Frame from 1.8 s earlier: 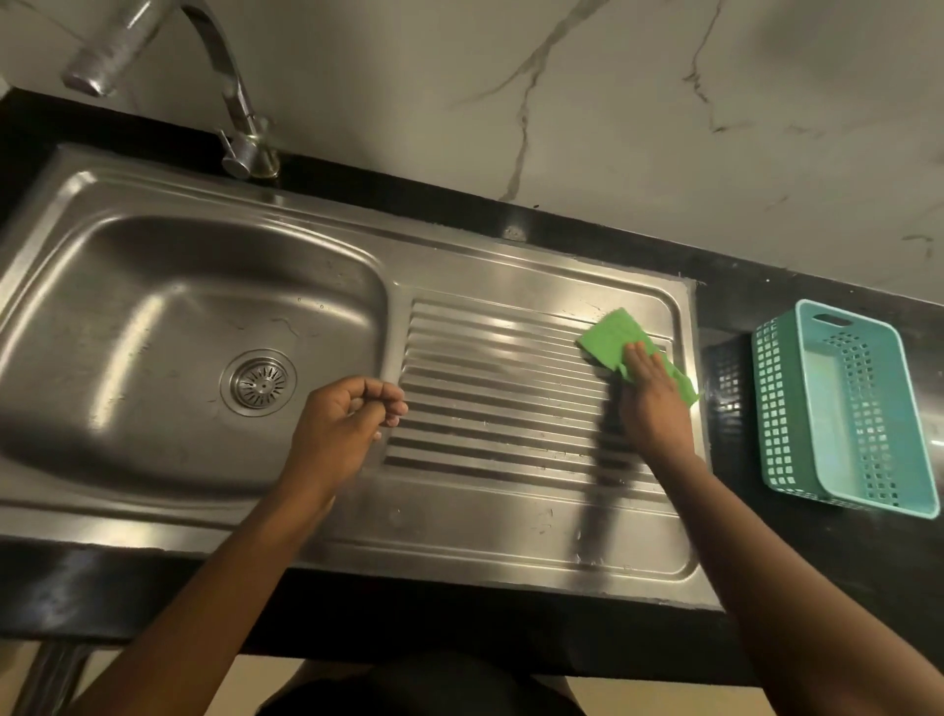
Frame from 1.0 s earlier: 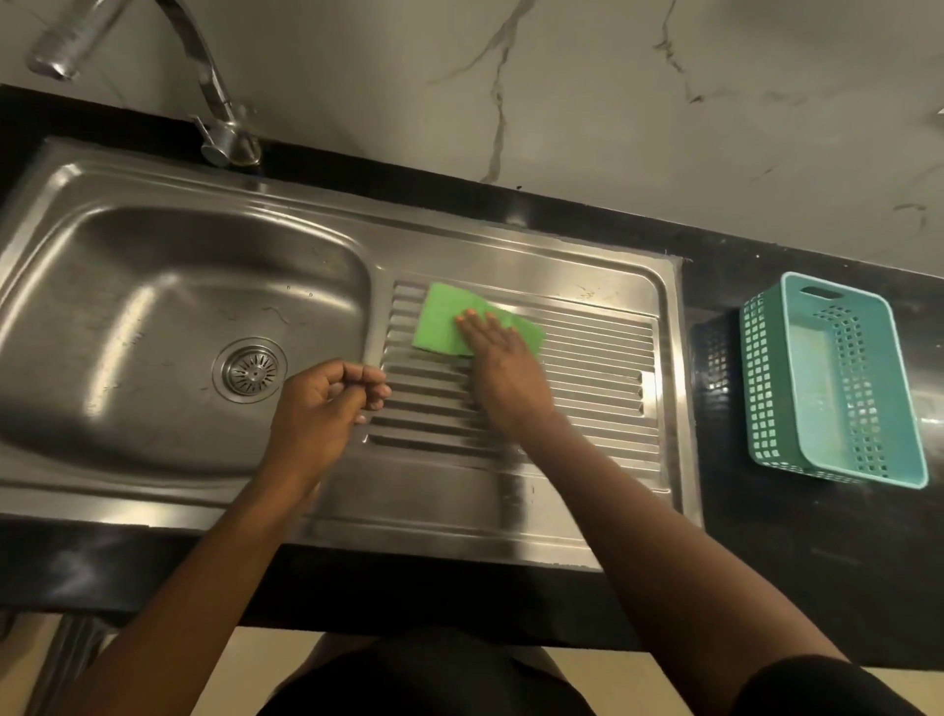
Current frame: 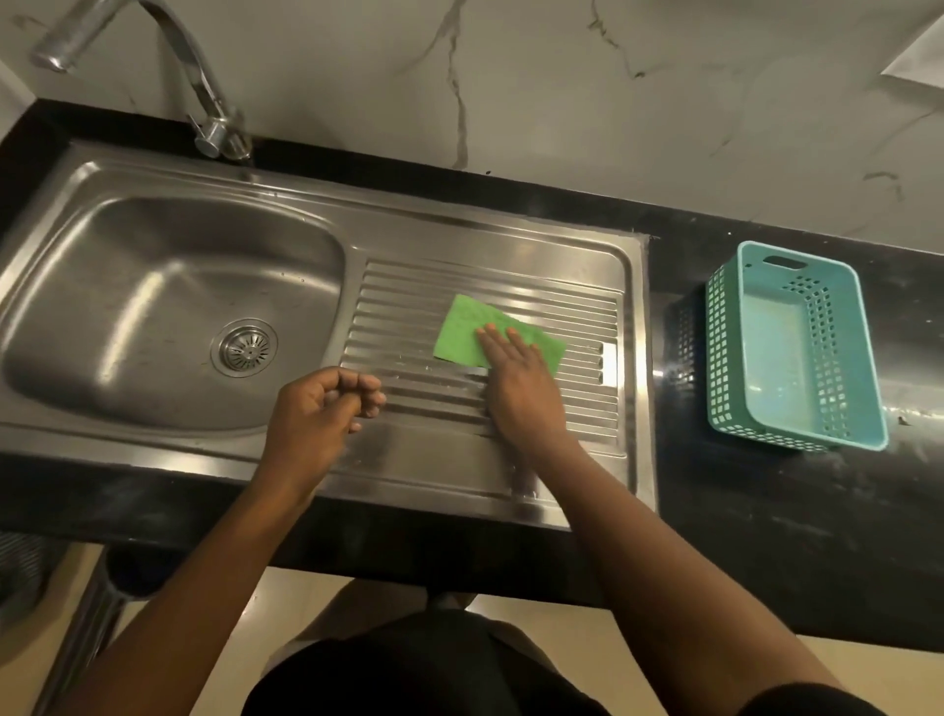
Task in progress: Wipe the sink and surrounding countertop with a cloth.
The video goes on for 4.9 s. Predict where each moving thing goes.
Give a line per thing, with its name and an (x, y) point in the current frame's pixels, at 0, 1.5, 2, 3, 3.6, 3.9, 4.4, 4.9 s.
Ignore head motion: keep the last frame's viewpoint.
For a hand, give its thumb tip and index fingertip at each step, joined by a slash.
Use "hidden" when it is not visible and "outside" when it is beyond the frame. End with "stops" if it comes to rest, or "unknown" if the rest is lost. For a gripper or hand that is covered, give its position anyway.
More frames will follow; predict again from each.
green cleaning cloth: (494, 337) (570, 373) (392, 361) (379, 384) (544, 414) (383, 398) (524, 407) (550, 388)
left hand: (357, 397)/(377, 387) (318, 382)/(344, 371) (307, 358)/(330, 351) (306, 365)/(328, 357) (320, 382)/(348, 375) (318, 374)/(341, 367) (308, 369)/(337, 358) (301, 379)/(328, 370)
right hand: (504, 378)/(487, 331) (549, 390)/(554, 363) (400, 400)/(385, 347) (383, 429)/(367, 372) (504, 456)/(533, 407) (349, 431)/(348, 382) (551, 402)/(542, 378) (519, 412)/(553, 388)

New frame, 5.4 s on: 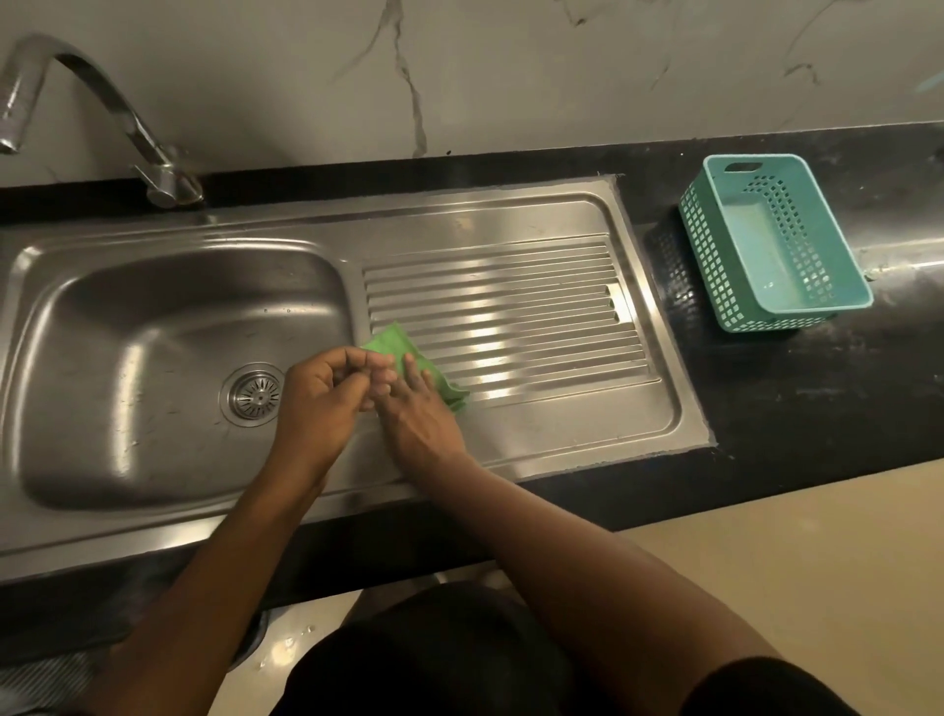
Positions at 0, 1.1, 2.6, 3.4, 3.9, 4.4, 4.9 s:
green cleaning cloth: (411, 363) (436, 401) (503, 436) (630, 321) (647, 378) (478, 423) (552, 371)
left hand: (363, 377)/(386, 365) (380, 401)/(408, 383) (441, 393)/(473, 376) (498, 380)/(530, 363) (498, 385)/(530, 367) (477, 373)/(508, 355) (435, 377)/(465, 360)
right hand: (382, 408)/(371, 372) (402, 456)/(384, 420) (506, 482)/(482, 451) (648, 364)/(637, 319) (653, 419)/(651, 388) (506, 458)/(475, 433) (551, 414)/(536, 392)

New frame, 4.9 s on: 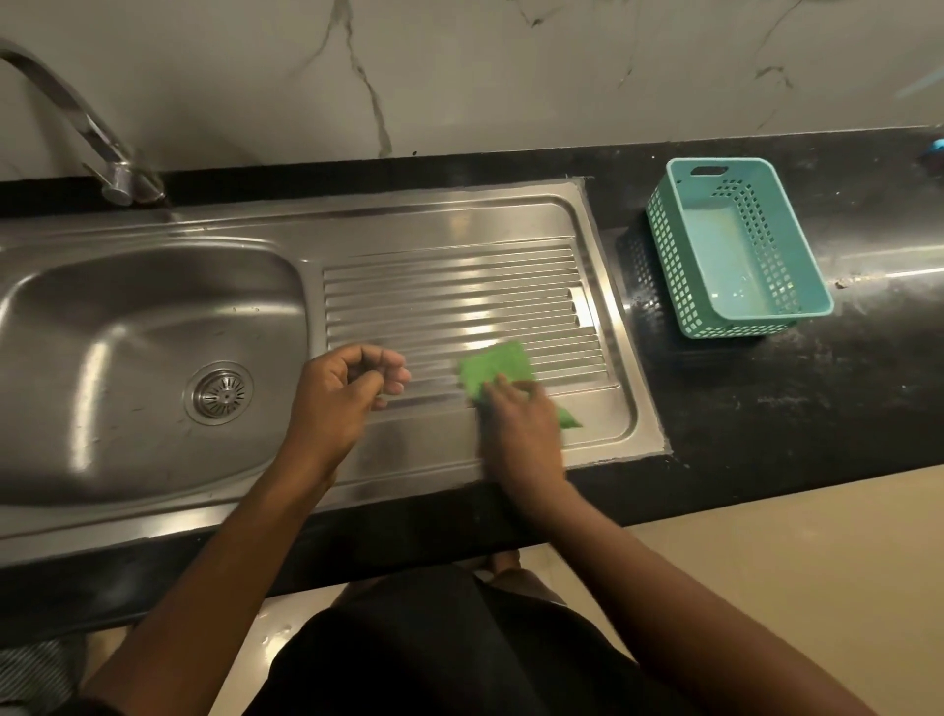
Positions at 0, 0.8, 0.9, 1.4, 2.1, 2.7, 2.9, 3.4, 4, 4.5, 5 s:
green cleaning cloth: (504, 375) (545, 317) (525, 323) (344, 323) (355, 298) (541, 274) (476, 278) (323, 320) (460, 265) (329, 257) (369, 200)
left hand: (372, 380)/(401, 363) (305, 401)/(331, 381) (297, 402)/(325, 382) (261, 380)/(286, 362) (256, 374)/(280, 358) (246, 369)/(270, 354) (238, 374)/(263, 357) (240, 373)/(264, 356) (225, 374)/(251, 356) (207, 367)/(230, 348) (186, 375)/(203, 352)
right hand: (501, 418)/(488, 396) (554, 357)/(545, 335) (517, 358)/(509, 342) (362, 363)/(343, 330) (344, 341)/(351, 319) (540, 321)/(547, 295) (465, 319)/(470, 281) (353, 364)/(320, 324) (446, 299)/(452, 271) (349, 301)/(326, 258) (359, 232)/(362, 216)

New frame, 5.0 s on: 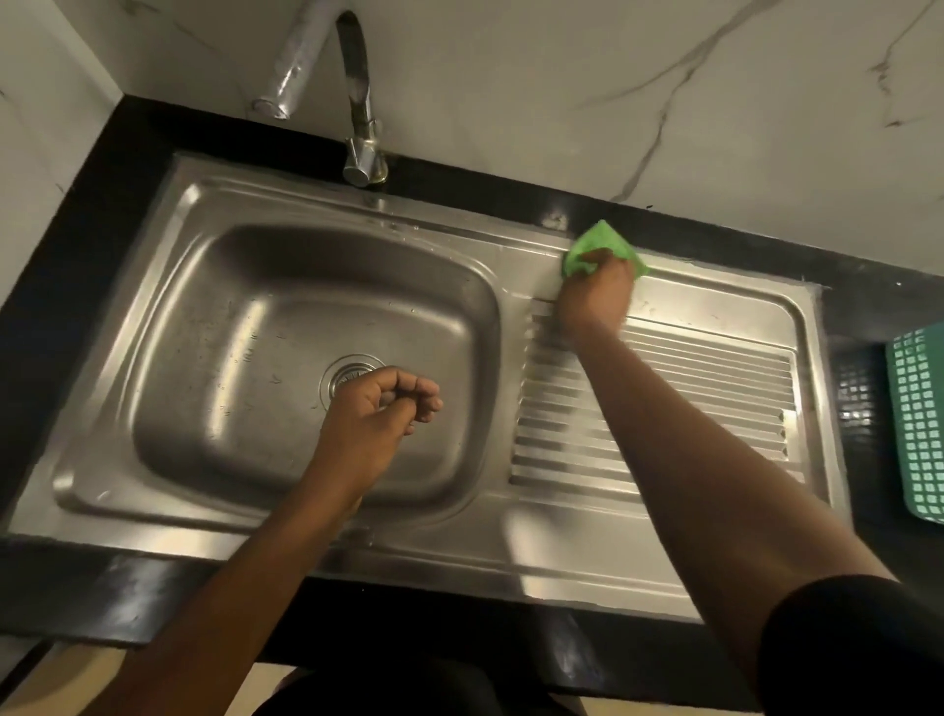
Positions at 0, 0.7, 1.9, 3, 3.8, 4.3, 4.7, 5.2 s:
green cleaning cloth: (603, 251) (562, 242) (517, 240) (508, 290) (575, 539) (444, 552) (195, 503) (447, 545)
left hand: (403, 408)/(433, 392) (385, 403)/(413, 392) (334, 419)/(361, 401) (337, 470)/(367, 451) (368, 595)/(405, 576) (233, 542)/(266, 529) (164, 449)/(191, 438) (174, 440)/(198, 425)
right hand: (582, 281)/(585, 262) (553, 259)/(558, 236) (519, 270)/(517, 249) (505, 318)/(510, 305) (568, 570)/(564, 556) (426, 595)/(428, 540) (170, 562)/(190, 516) (457, 591)/(444, 548)

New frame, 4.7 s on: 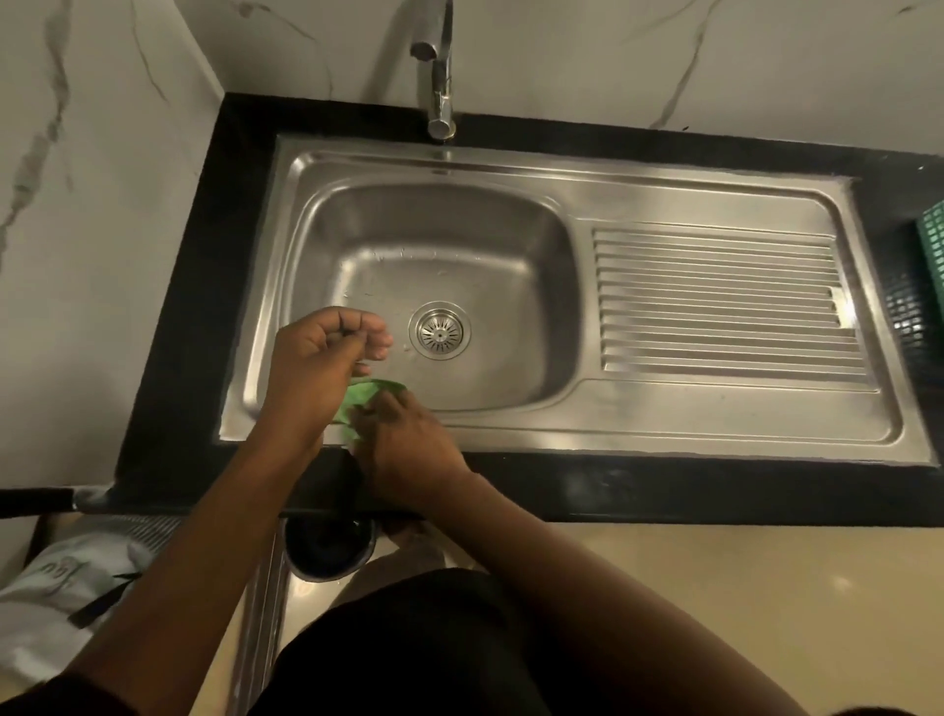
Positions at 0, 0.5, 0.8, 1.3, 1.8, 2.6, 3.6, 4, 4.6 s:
green cleaning cloth: (364, 402) (569, 415) (478, 409) (311, 415) (280, 421) (233, 317) (251, 319) (283, 151) (260, 302)
left hand: (358, 340)/(380, 326) (363, 334)/(380, 320) (330, 340)/(350, 322) (213, 343)/(231, 322) (178, 326)/(193, 308) (151, 333)/(164, 319) (191, 337)/(205, 319) (209, 340)/(225, 320) (222, 314)/(241, 292)
right hand: (357, 444)/(359, 415) (585, 448)/(566, 419) (492, 454)/(474, 428) (342, 439)/(324, 435) (314, 437)/(288, 432) (264, 334)/(236, 330) (270, 396)/(236, 388) (323, 194)/(285, 153) (288, 360)/(240, 328)

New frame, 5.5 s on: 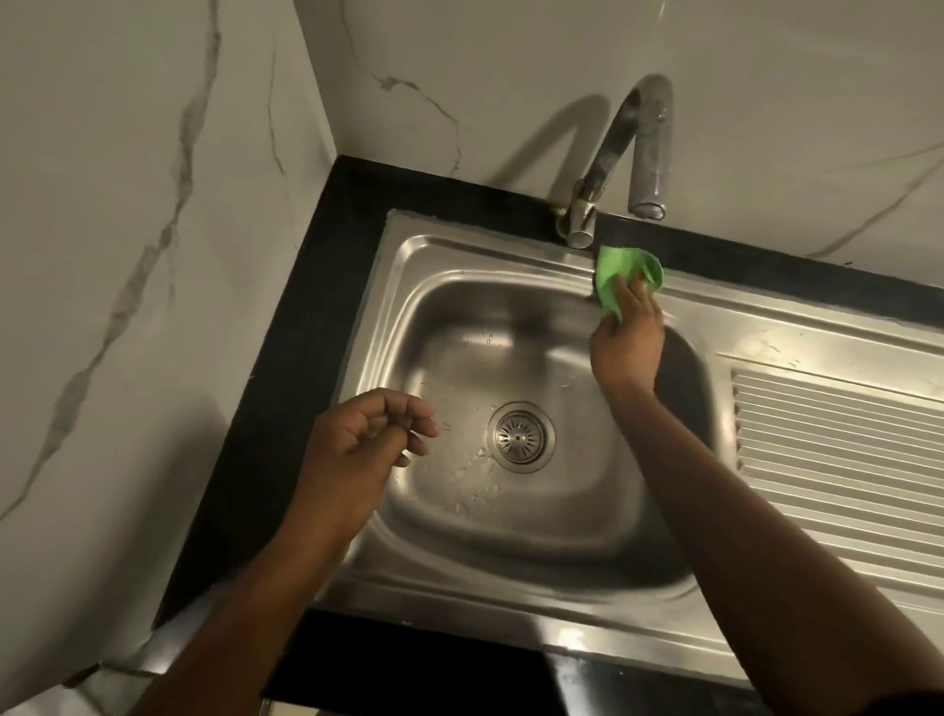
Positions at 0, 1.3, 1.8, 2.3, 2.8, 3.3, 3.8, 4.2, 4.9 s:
green cleaning cloth: (625, 276) (350, 345) (354, 545) (504, 591) (730, 630) (792, 653) (736, 620) (481, 640) outside
left hand: (395, 433)/(426, 416) (353, 454)/(387, 432) (307, 444)/(345, 413) (396, 481)/(433, 466) (480, 523)/(516, 510) (459, 631)/(510, 607) (447, 643)/(495, 626) (516, 627)/(564, 622) outside
right hand: (614, 322)/(620, 282) (395, 388)/(355, 353) (395, 550)/(352, 545) (514, 628)/(485, 599) (787, 660)/(744, 626) (856, 705)/(825, 593) (741, 700)/(730, 632) outside/(467, 663) outside

